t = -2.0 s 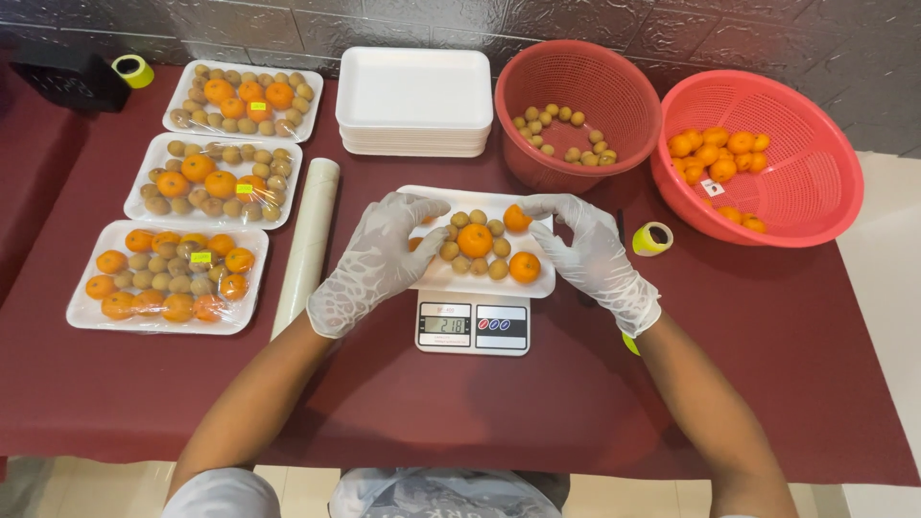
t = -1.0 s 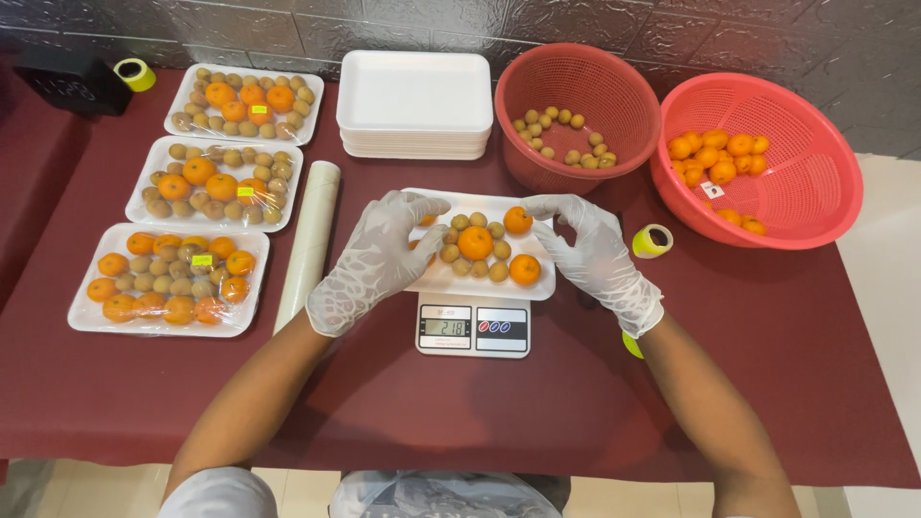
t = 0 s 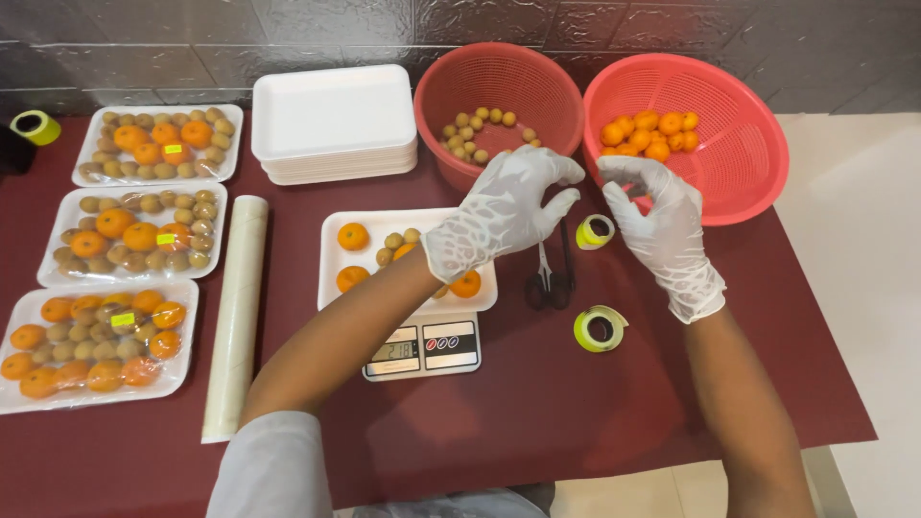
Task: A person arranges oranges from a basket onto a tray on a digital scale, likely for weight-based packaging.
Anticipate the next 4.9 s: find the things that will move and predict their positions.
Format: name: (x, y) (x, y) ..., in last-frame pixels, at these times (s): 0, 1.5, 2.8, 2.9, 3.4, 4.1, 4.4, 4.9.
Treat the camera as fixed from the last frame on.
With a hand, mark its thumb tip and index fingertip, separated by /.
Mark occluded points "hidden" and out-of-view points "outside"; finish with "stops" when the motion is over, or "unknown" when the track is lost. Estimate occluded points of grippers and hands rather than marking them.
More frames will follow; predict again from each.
small orange: hidden (656, 135) (473, 234) (467, 240) (465, 252) (458, 251) stops
left hand: (574, 198)/(580, 180) (647, 159)/(653, 147) (468, 253)/(475, 224) (462, 259)/(467, 232) (458, 268)/(461, 248) (458, 232)/(475, 210) (453, 231)/(463, 209) (449, 217)/(459, 206)
right hand: (604, 184)/(606, 162) (649, 145)/(656, 136) (479, 250)/(473, 213) (472, 255)/(466, 221) (471, 263)/(460, 238) (471, 258)/(459, 234) stops

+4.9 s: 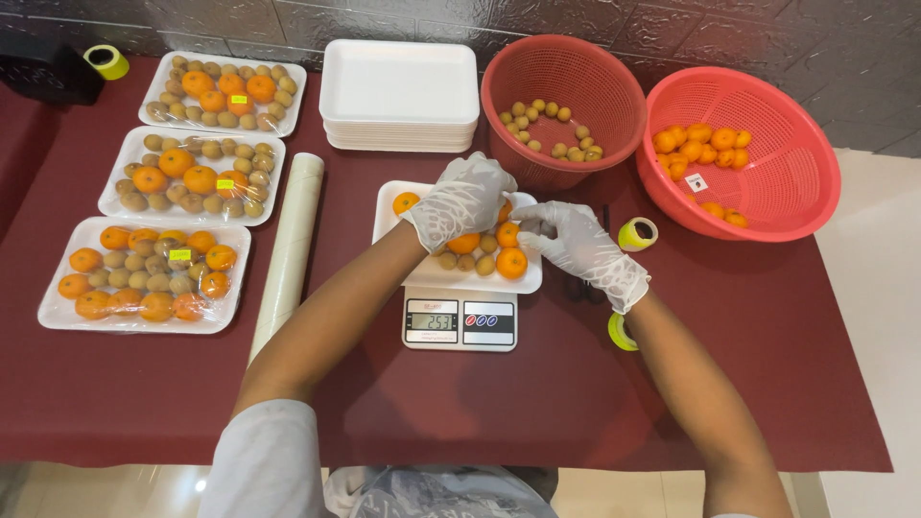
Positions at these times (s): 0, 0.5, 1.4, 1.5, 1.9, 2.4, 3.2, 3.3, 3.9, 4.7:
small orange: (407, 204) (407, 204) (407, 204) (407, 204) (407, 204) (407, 204) (407, 204) (407, 204) (407, 204) (415, 222)
small orange: (403, 246) (403, 246) (403, 246) (403, 246) (403, 246) (403, 246) (411, 248) (412, 250) (422, 259) (416, 261)
left hand: (503, 200)/(513, 192) (497, 189)/(509, 183) (465, 180)/(479, 174) (461, 181)/(475, 174) (449, 181)/(457, 176) (417, 199)/(422, 186) (405, 264)/(399, 241) (413, 270)/(402, 246) (421, 279)/(414, 246) (406, 235)/(410, 209)
right hand: (521, 240)/(513, 217) (519, 278)/(516, 249) (534, 260)/(534, 234) stops

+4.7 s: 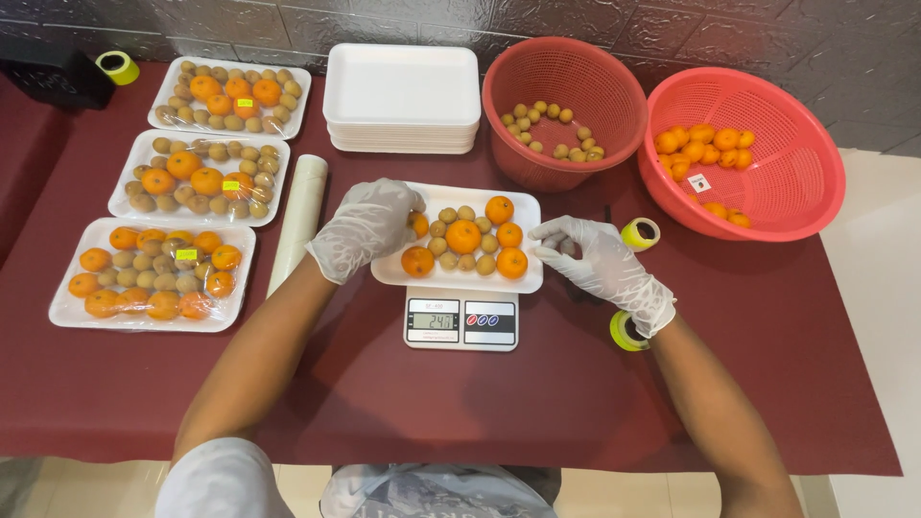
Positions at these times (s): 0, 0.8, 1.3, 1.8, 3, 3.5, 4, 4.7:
small orange: hidden hidden hidden hidden hidden (711, 132) (713, 111) (519, 149)
left hand: (408, 236)/(413, 210) (410, 231)/(415, 219) (459, 193)/(464, 185) (624, 179)/(629, 169) (662, 175)/(676, 146) (691, 141)/(701, 132) (682, 147)/(677, 101) (516, 171)/(519, 127)
right hand: (537, 257)/(533, 239) (541, 249)/(539, 235) (551, 244)/(547, 229) (690, 181)/(694, 161) (710, 120)/(717, 108) (707, 138)/(715, 134) (729, 119)/(712, 91) (522, 161)/(529, 126)

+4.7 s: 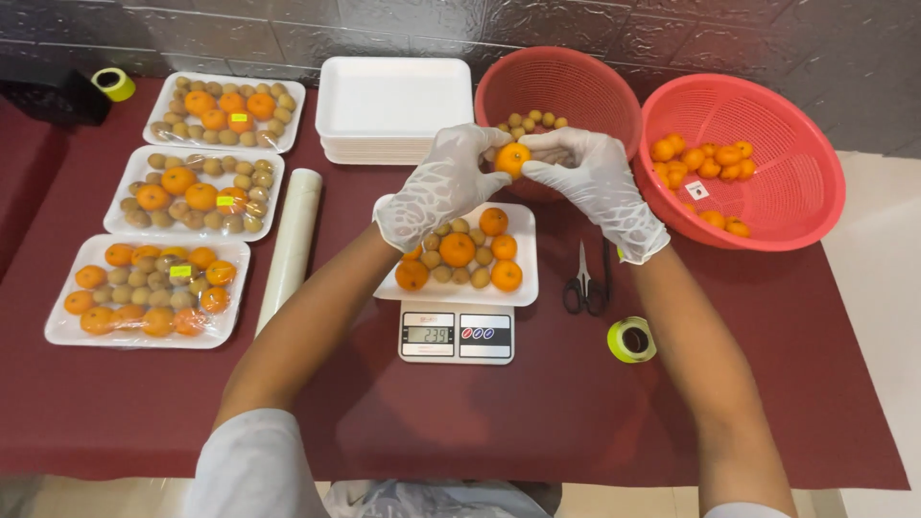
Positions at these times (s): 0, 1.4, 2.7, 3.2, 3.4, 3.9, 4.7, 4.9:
small orange: (512, 160) (413, 219) stops
left hand: (510, 181)/(512, 137) (401, 228)/(403, 209) (403, 211)/(407, 197) (412, 223)/(416, 207) (413, 223)/(417, 208) (415, 225)/(419, 208) (417, 224)/(421, 209) (430, 217)/(434, 200)
right hand: (515, 173)/(522, 137) (422, 226)/(414, 203) (451, 207)/(444, 186) (474, 219)/(470, 198) (477, 220)/(473, 199) (488, 217)/(480, 197) (497, 218)/(489, 198) (521, 207)/(514, 186)

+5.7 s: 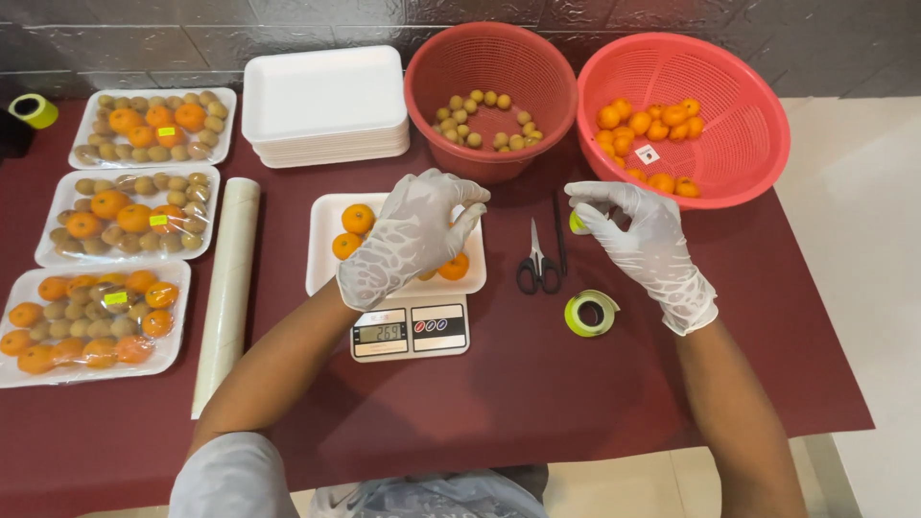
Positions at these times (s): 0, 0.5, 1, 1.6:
left hand: (478, 213)/(482, 204) (595, 157)/(598, 152) (571, 87)/(576, 89) (464, 124)/(467, 109)
right hand: (576, 210)/(573, 188) (690, 137)/(690, 114) (635, 94)/(627, 74) (492, 104)/(486, 92)

